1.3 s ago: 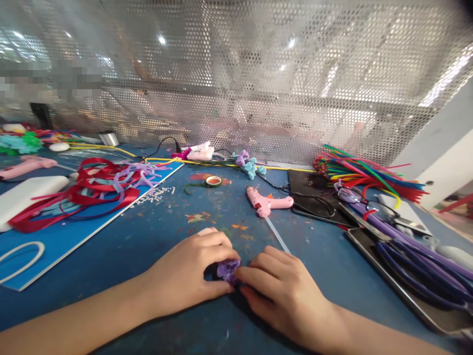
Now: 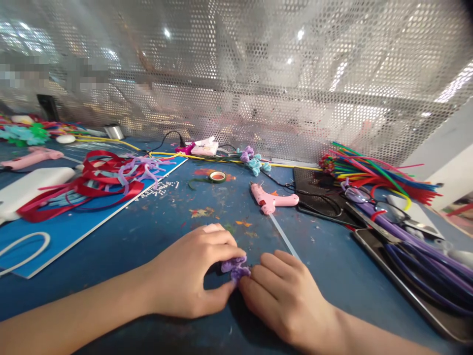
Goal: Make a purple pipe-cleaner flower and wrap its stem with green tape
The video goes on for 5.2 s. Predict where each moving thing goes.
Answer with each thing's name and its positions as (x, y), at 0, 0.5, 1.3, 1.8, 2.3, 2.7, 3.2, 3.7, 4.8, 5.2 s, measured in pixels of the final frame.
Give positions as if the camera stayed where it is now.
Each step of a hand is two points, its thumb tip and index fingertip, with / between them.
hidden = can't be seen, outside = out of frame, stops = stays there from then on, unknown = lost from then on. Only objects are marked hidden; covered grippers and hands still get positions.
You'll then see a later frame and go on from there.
left hand: (229, 285)/(247, 265) (233, 280)/(246, 262) (236, 273)/(243, 262) (235, 274)/(239, 255) (236, 266)/(242, 257) (235, 273)/(249, 257) (235, 273)/(247, 258) (235, 271)/(246, 258) (236, 276)/(245, 259) (205, 196)/(206, 200)
right hand: (244, 287)/(254, 301) (256, 260)/(254, 258) (254, 264)/(251, 265) (252, 284)/(248, 271) (251, 277)/(244, 273) (252, 284)/(236, 286) (252, 285)/(236, 288) (251, 284)/(236, 285) (251, 284)/(235, 288) (245, 283)/(242, 251)

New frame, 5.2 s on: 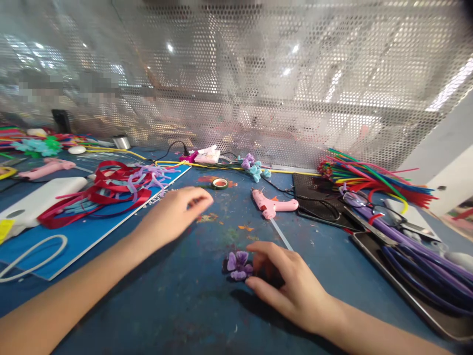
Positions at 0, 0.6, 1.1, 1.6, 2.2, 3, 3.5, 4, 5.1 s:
pink hot glue gun: (271, 205) (271, 205) (271, 205) (272, 215) (276, 236) (274, 241) (276, 241) (268, 238) (274, 242)
left hand: (211, 202)/(211, 206) (180, 195)/(176, 201) (187, 193)/(183, 196) (211, 210)/(208, 214) (212, 219)/(211, 221) stops
right hand: (249, 282)/(246, 252) (252, 274)/(247, 265) (293, 216)/(275, 202) unknown

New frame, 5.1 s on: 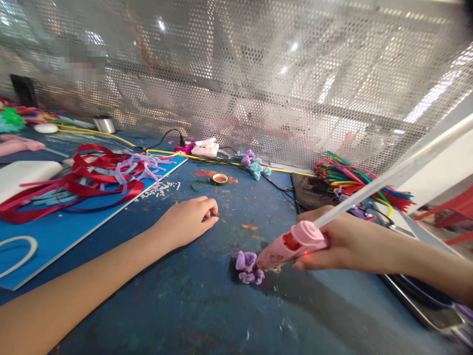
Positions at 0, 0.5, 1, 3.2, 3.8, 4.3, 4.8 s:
pink hot glue gun: (294, 245) (290, 241) (289, 240) (316, 185) (276, 205) stops
left hand: (216, 217)/(214, 218) (216, 217)/(213, 218) (216, 217)/(213, 218) (215, 218)/(213, 219) (163, 174)/(171, 177) (140, 168)/(145, 169) (146, 176)/(155, 178)
right hand: (296, 266)/(290, 257) (293, 261)/(285, 250) (291, 260)/(287, 252) (316, 186)/(314, 184) (260, 185)/(253, 185) (175, 179)/(180, 180) unknown

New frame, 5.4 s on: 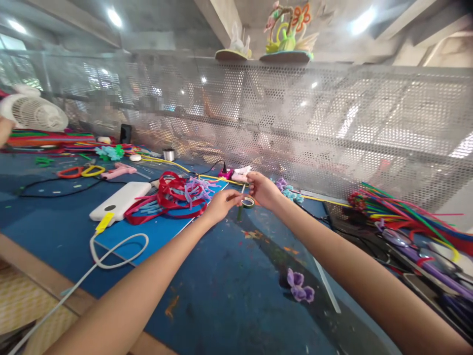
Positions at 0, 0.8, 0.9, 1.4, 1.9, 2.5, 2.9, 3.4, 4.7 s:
thin wire with white pearl beads: (243, 190) (343, 256) (350, 260) (345, 227) (339, 190) (342, 193) (364, 198) (360, 196) (345, 210)
left hand: (243, 199)/(244, 200) (276, 213)/(263, 219) (281, 215)/(272, 226) (311, 255)/(312, 264) (315, 244)/(312, 253) (315, 248)/(312, 257) (314, 248)/(312, 258) (313, 246)/(307, 259) (315, 261)/(314, 271)
right hand: (248, 174)/(252, 176) (377, 261)/(377, 266) (384, 263)/(385, 267) (362, 233)/(366, 237) (342, 174)/(335, 184) (343, 182)/(340, 189) (371, 193)/(370, 203) (361, 194)/(360, 189) (349, 201)/(344, 182)

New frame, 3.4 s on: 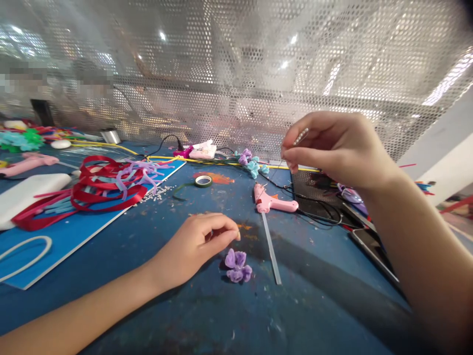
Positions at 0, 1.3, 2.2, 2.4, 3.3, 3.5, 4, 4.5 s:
thin wire with white pearl beads: (285, 160) (264, 181) (255, 191) (255, 191) (257, 190) (258, 189) (261, 187) (262, 184)
left hand: (239, 230)/(236, 246) (245, 246)/(245, 257) (244, 252)/(245, 260) (241, 254)/(244, 260) (241, 253)/(241, 258) (244, 251)/(241, 259) (244, 250)/(240, 259) (242, 255)/(239, 265)
right hand: (285, 157)/(286, 149) (268, 169)/(263, 143) (261, 179)/(254, 156) (261, 180)/(255, 157) (263, 180)/(262, 159) (265, 181)/(263, 159) (267, 182)/(269, 161) (267, 180)/(270, 158)

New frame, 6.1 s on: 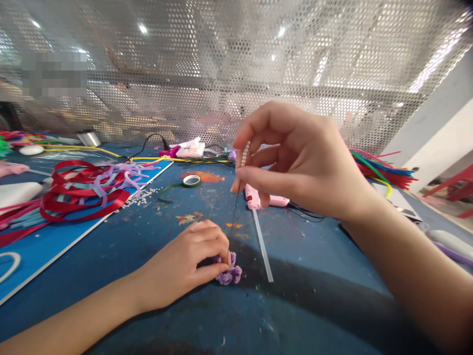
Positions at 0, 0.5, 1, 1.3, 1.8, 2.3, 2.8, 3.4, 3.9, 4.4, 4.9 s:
thin wire with white pearl beads: (239, 182) (240, 183) (238, 187) (238, 187) (238, 189) (239, 185) (239, 186) (236, 185) (236, 181) (226, 208) (224, 251)
left hand: (230, 262)/(227, 271) (226, 249)/(227, 256) (220, 263)/(223, 262) (221, 257)/(224, 261) (223, 262)/(224, 268) (225, 261)/(224, 269) (227, 260)/(226, 269) (228, 258)/(226, 266) (227, 260)/(224, 267) (226, 262)/(223, 269) (226, 255)/(229, 258)
right hand: (247, 177)/(243, 153) (247, 177)/(242, 156) (246, 180)/(240, 160) (247, 181)/(239, 160) (248, 180)/(241, 161) (247, 179)/(243, 160) (247, 178)/(244, 159) (247, 174)/(240, 158) (244, 173)/(237, 152) (222, 197)/(218, 179) (218, 249)/(223, 256)

